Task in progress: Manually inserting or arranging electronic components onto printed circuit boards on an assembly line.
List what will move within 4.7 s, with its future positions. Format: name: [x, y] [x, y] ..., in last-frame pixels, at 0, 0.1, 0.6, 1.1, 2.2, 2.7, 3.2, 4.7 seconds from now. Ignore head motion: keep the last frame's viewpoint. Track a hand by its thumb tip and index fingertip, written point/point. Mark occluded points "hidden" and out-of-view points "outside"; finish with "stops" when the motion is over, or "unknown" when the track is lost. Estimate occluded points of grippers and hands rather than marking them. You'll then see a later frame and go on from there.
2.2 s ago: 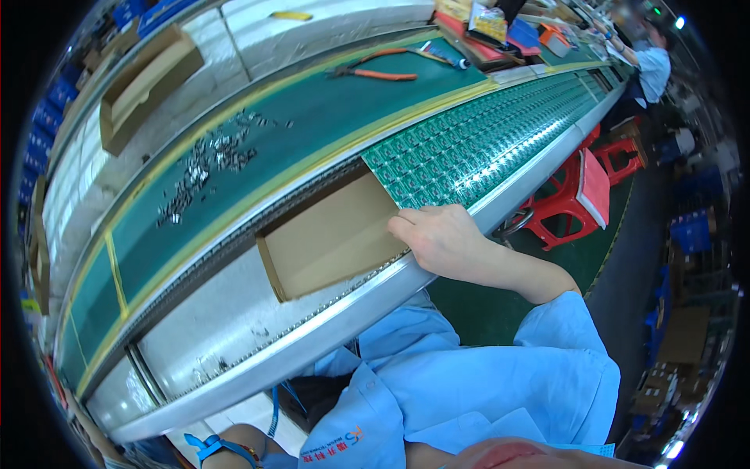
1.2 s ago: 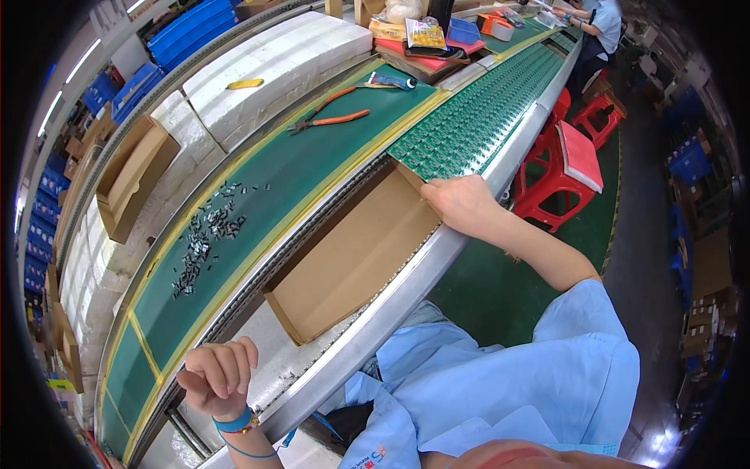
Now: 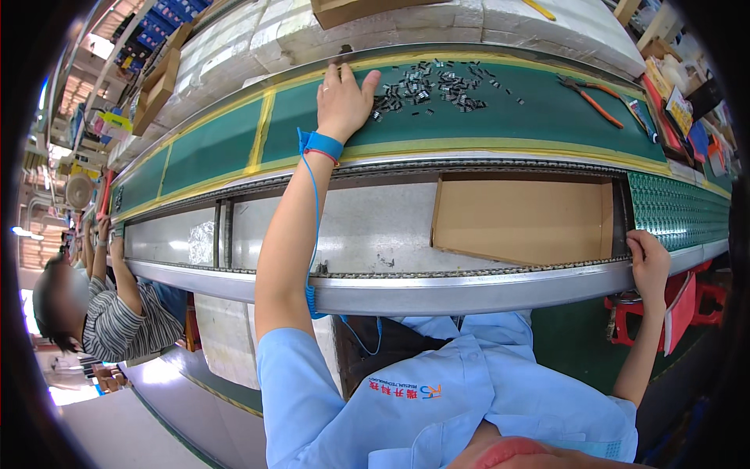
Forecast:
green circuit board panel: [656, 206] [669, 219] stops
pile of small black components: [431, 88] [442, 86] [482, 97] [493, 91] [463, 81] [468, 86] stops
left hand: [377, 74]/[343, 62] [397, 73]/[365, 58] [480, 82]/[471, 66] [479, 60]/[469, 45] [474, 134]/[465, 109] [440, 89]/[447, 88] [438, 90]/[447, 89] [441, 93]/[450, 93]
right hand: [635, 239]/[634, 234] [630, 222]/[630, 216] [479, 81]/[486, 57] [490, 103]/[487, 72] [495, 91]/[491, 86] [501, 82]/[499, 77] [497, 84]/[493, 80] [498, 78]/[497, 75]

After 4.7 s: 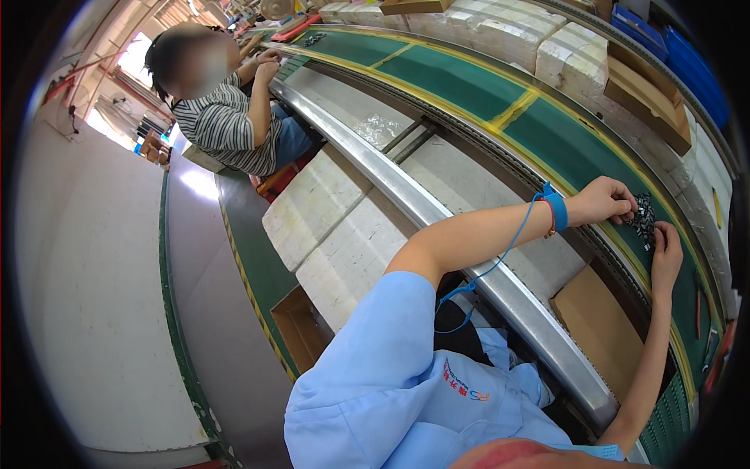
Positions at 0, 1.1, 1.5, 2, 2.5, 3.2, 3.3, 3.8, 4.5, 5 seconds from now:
green circuit board panel: [289, 67] [289, 67] [289, 67] [289, 67] [289, 67] [424, 148] [448, 168] [580, 278] [577, 297] [577, 297]
left hand: [628, 206]/[632, 210] [628, 209]/[632, 213] [628, 208]/[632, 212] [628, 209]/[631, 214] [473, 65]/[477, 57] [377, 111]/[365, 102] [401, 128]/[392, 112] [556, 252]/[562, 226] [616, 209]/[619, 206] [620, 212]/[621, 209]
right hand: [659, 228]/[660, 226] [659, 229]/[658, 223] [657, 230]/[657, 223] [655, 230]/[655, 225] [660, 233]/[659, 230] [669, 231]/[663, 223] [664, 229]/[659, 222] [657, 234]/[654, 230] [597, 248]/[595, 235] [569, 271]/[569, 257]

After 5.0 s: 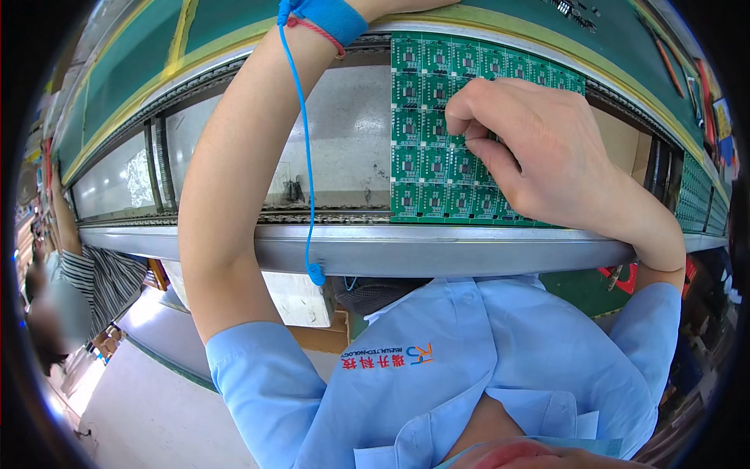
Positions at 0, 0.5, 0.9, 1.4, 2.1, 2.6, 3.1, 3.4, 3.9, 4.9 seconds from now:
left hand: outside outside outside outside [463, 133]/[517, 100] [454, 146]/[508, 124] [455, 129]/[480, 114] [454, 83]/[462, 59] [429, 76]/[441, 63] [448, 143]/[497, 130]
right hand: [481, 138]/[466, 127] [489, 139]/[472, 129] [494, 141]/[478, 129] [506, 145]/[486, 131] outside outside [551, 122]/[551, 108] [542, 155]/[548, 153] [550, 157]/[552, 155] [573, 1]/[584, 0]

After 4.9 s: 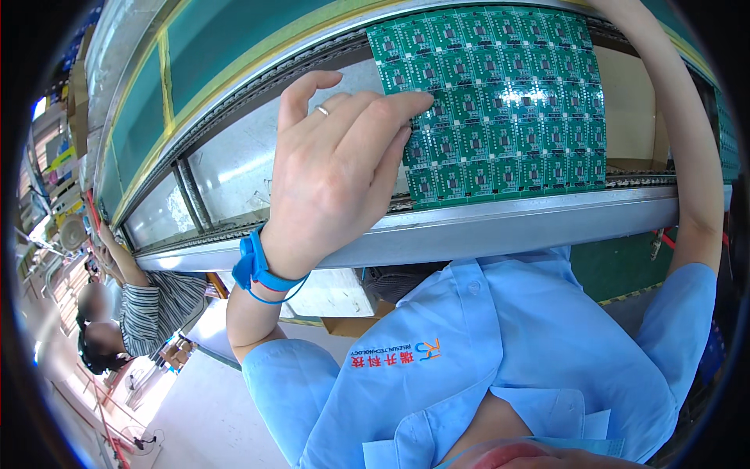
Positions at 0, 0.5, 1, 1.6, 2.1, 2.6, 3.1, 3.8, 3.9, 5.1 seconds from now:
left hand: [389, 129]/[427, 103] outside outside outside [451, 91]/[483, 50] [462, 152]/[504, 116] [466, 151]/[501, 129] [434, 121]/[438, 104] [429, 119]/[439, 101] [476, 148]/[529, 119]
right hand: outside outside [517, 65]/[514, 53] [521, 156]/[496, 142] outside outside [599, 44]/[596, 25] [559, 144]/[545, 134] [561, 153]/[546, 138] outside

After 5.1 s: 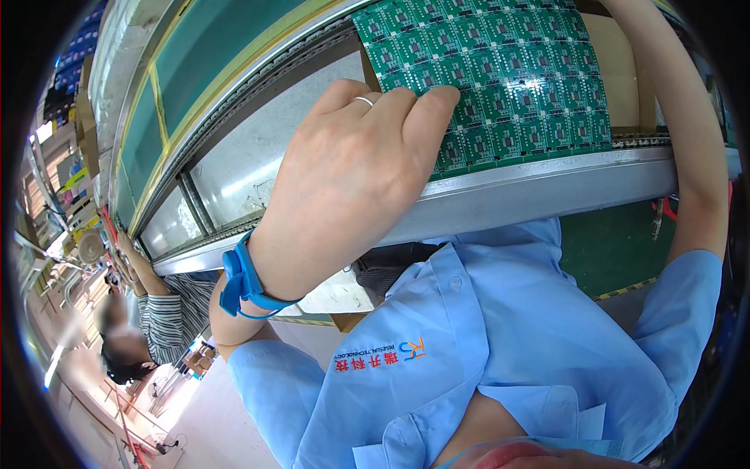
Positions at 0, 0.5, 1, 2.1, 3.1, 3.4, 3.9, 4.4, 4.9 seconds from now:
left hand: [405, 135]/[450, 95] [276, 8]/outside outside [292, 1]/outside [465, 140]/[474, 135] outside outside [407, 81]/[417, 66] [470, 155]/[495, 128]
right hand: outside [461, 25]/[445, 11] [513, 149]/[492, 142] [530, 147]/[502, 136] outside outside outside outside [603, 100]/[603, 88]

